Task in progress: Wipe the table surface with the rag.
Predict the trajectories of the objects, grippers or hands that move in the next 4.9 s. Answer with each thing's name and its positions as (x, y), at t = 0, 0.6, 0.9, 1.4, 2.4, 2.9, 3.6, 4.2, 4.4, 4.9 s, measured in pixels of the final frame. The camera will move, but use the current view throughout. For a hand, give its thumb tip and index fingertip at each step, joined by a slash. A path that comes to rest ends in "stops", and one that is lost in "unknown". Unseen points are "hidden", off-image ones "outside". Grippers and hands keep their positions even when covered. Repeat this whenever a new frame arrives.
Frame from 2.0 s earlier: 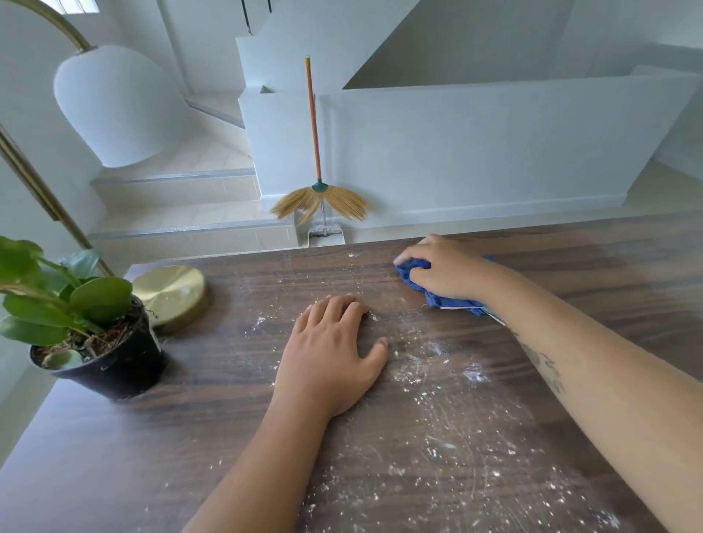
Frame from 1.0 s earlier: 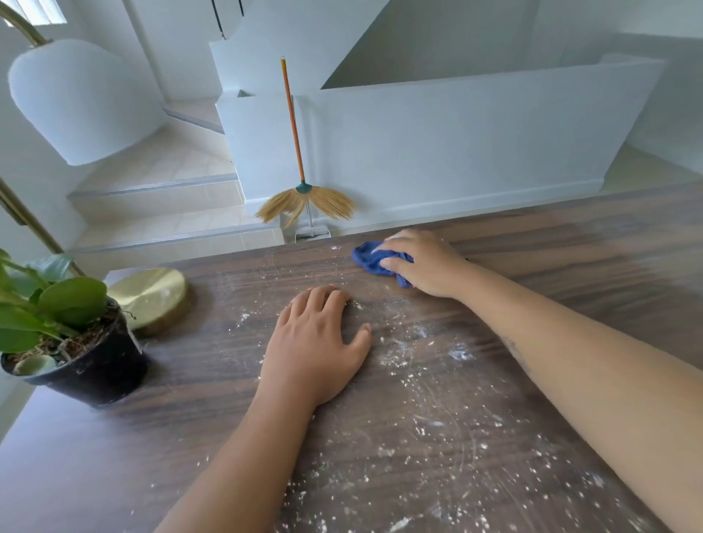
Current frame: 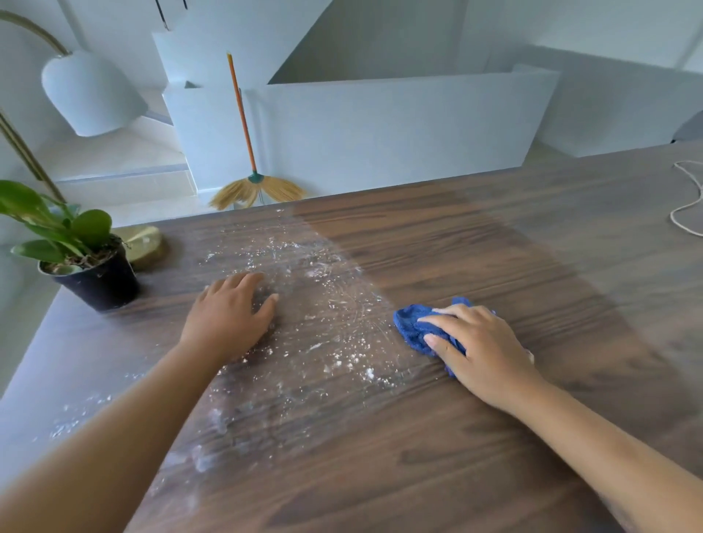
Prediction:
blue rag: (431, 329) (391, 374) (407, 330) (494, 425) (431, 408) (403, 426) (412, 339) (387, 301) (356, 270) (360, 264)
left hand: (276, 294)/(262, 271) (239, 312)/(227, 292) (243, 311)/(229, 292) (243, 310)/(229, 291) (240, 311)/(226, 293) (241, 310)/(227, 292) (239, 311)/(226, 293) (238, 310)/(226, 290) (239, 308)/(227, 290) (219, 296)/(210, 277)
right hand: (431, 337)/(423, 324) (386, 369)/(387, 367) (395, 327)/(401, 325) (469, 419)/(483, 373) (401, 406)/(387, 389) (376, 436)/(363, 402) (385, 329)/(373, 316) (365, 287)/(357, 278) (335, 249)/(329, 247) (340, 239)/(336, 237)

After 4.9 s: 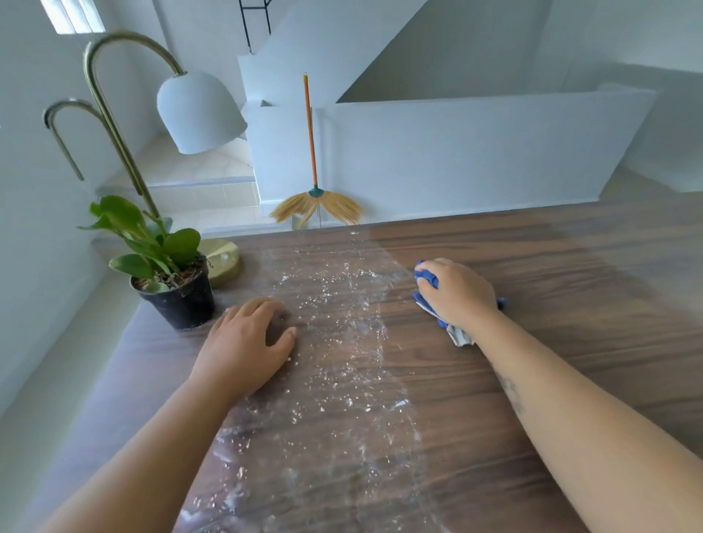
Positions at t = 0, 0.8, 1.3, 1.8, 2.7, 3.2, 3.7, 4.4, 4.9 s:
blue rag: (445, 302) (385, 301) (374, 251) (379, 242) (329, 249) (364, 276) (421, 349) (419, 510) (409, 477)
left hand: (295, 328)/(285, 304) (297, 309)/(289, 289) (298, 309)/(292, 286) (299, 308)/(292, 286) (299, 309)/(293, 287) (299, 310)/(292, 289) (295, 306)/(287, 292) (259, 373)/(242, 338) (257, 373)/(243, 340)
right hand: (425, 273)/(417, 269) (363, 290)/(352, 286) (357, 233)/(351, 232) (364, 222)/(361, 225) (312, 230)/(306, 233) (343, 260)/(334, 266) (393, 331)/(380, 326) (366, 530)/(368, 446) (378, 491)/(352, 445)

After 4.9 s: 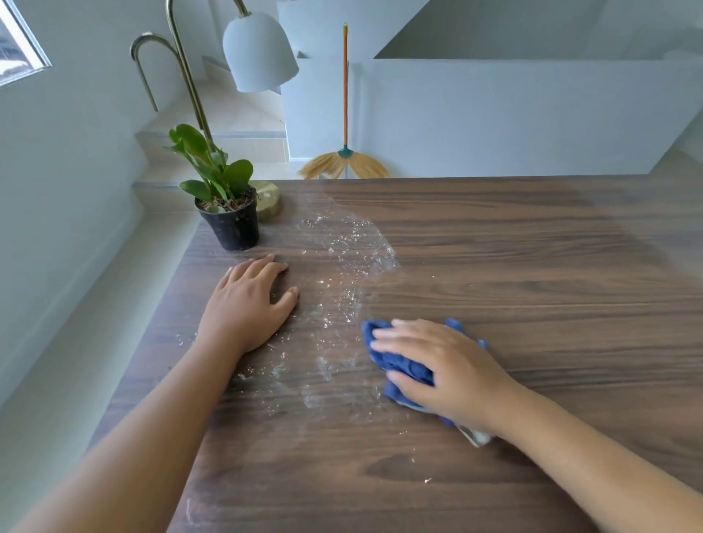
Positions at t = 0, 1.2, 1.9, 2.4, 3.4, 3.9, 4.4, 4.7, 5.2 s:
blue rag: (417, 369) (388, 419) (493, 285) (318, 350) (397, 271) (338, 243) (460, 245) (414, 223) (341, 195)
left hand: (297, 287)/(285, 262) (296, 285)/(285, 264) (289, 281)/(286, 262) (272, 277)/(284, 260) (283, 275)/(286, 256) stops
right hand: (392, 375)/(373, 343) (358, 432)/(346, 398) (480, 259)/(478, 250) (287, 348)/(281, 327) (378, 262)/(366, 254) (320, 231)/(312, 228) (453, 220)/(448, 211) (403, 197)/(401, 194) (325, 176)/(325, 175)

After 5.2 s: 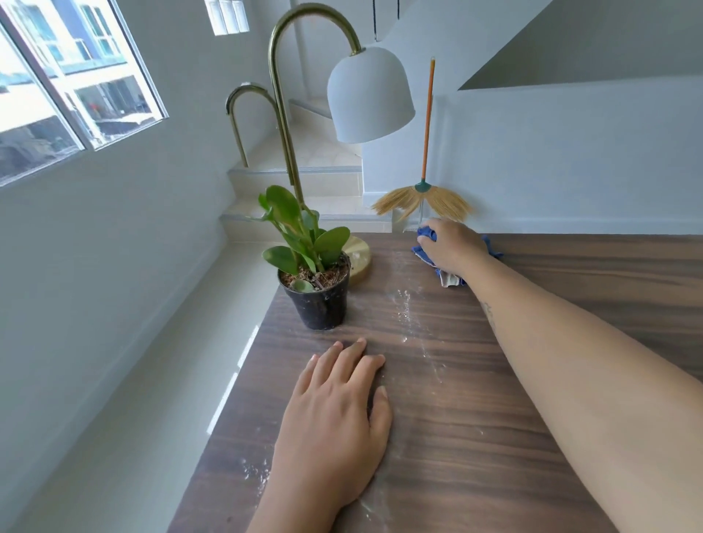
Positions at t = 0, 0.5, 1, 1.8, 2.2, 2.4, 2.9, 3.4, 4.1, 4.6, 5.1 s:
blue rag: (443, 255) (443, 256) (434, 308) (477, 363) (523, 353) (574, 329) (569, 450) (658, 419) outside outside (621, 503)
right hand: (424, 232)/(422, 230) (422, 242)/(412, 240) (409, 295)/(398, 299) (476, 350)/(483, 332) (535, 325)/(560, 321) (597, 313)/(611, 296) (539, 413)/(538, 331) (644, 438)/(652, 398) outside/(690, 416) outside/(656, 407) outside/(539, 425)

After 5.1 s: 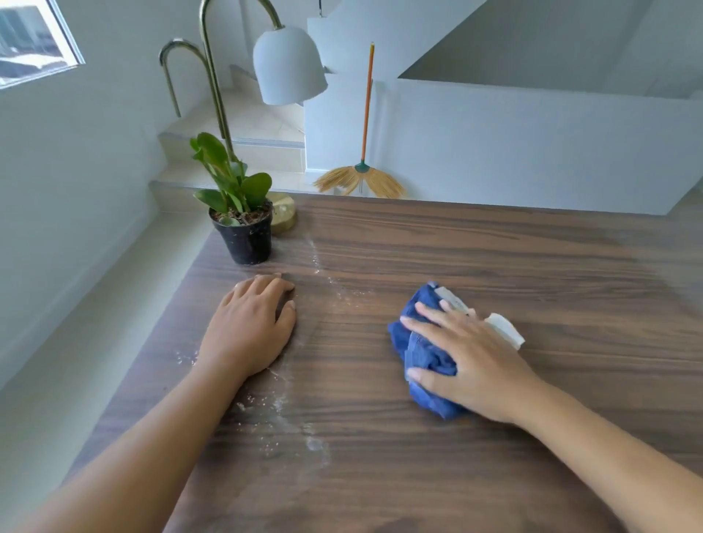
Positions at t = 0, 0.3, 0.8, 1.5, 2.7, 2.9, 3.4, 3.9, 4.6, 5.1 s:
blue rag: (435, 349) (326, 285) (318, 247) (311, 264) (314, 284) (275, 352) (289, 406) (394, 499) (302, 475) outside
left hand: (294, 300)/(292, 284) (279, 292)/(286, 285) (220, 321)/(217, 294) (221, 322)/(220, 298) (212, 318)/(218, 298) (209, 320)/(217, 299) (212, 319)/(217, 299) (222, 322)/(220, 301) (322, 520)/(302, 459) outside/(166, 525)
right hand: (410, 376)/(399, 316) (297, 294)/(300, 264) (295, 245)/(293, 231) (296, 264)/(280, 251) (281, 294)/(290, 262) (246, 376)/(242, 324) (226, 442)/(247, 358) outside/(331, 448) (345, 486)/(321, 400) (221, 517)/(217, 435)

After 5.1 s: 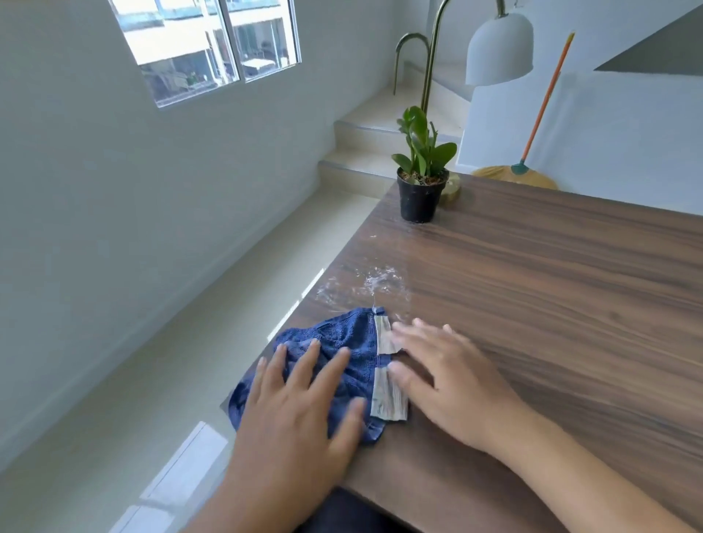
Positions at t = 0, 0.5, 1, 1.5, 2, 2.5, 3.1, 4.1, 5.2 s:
blue rag: (324, 368) (370, 264) (353, 257) (367, 276) (391, 248) (402, 253) (396, 237) (421, 279) (319, 373)
left hand: (349, 402)/(343, 365) (426, 282)/(414, 253) (404, 270)/(391, 244) (402, 292)/(382, 242) (423, 249)/(370, 220) (408, 247)/(394, 229) (404, 223)/(400, 211) (435, 270)/(422, 242) (346, 360)/(313, 308)
right hand: (390, 363)/(383, 324) (458, 323)/(468, 282) (459, 321)/(467, 279) (453, 318)/(463, 277) (462, 317)/(469, 281) (463, 316)/(468, 281) (466, 316)/(467, 281) (467, 318)/(475, 287) (477, 323)/(484, 296)

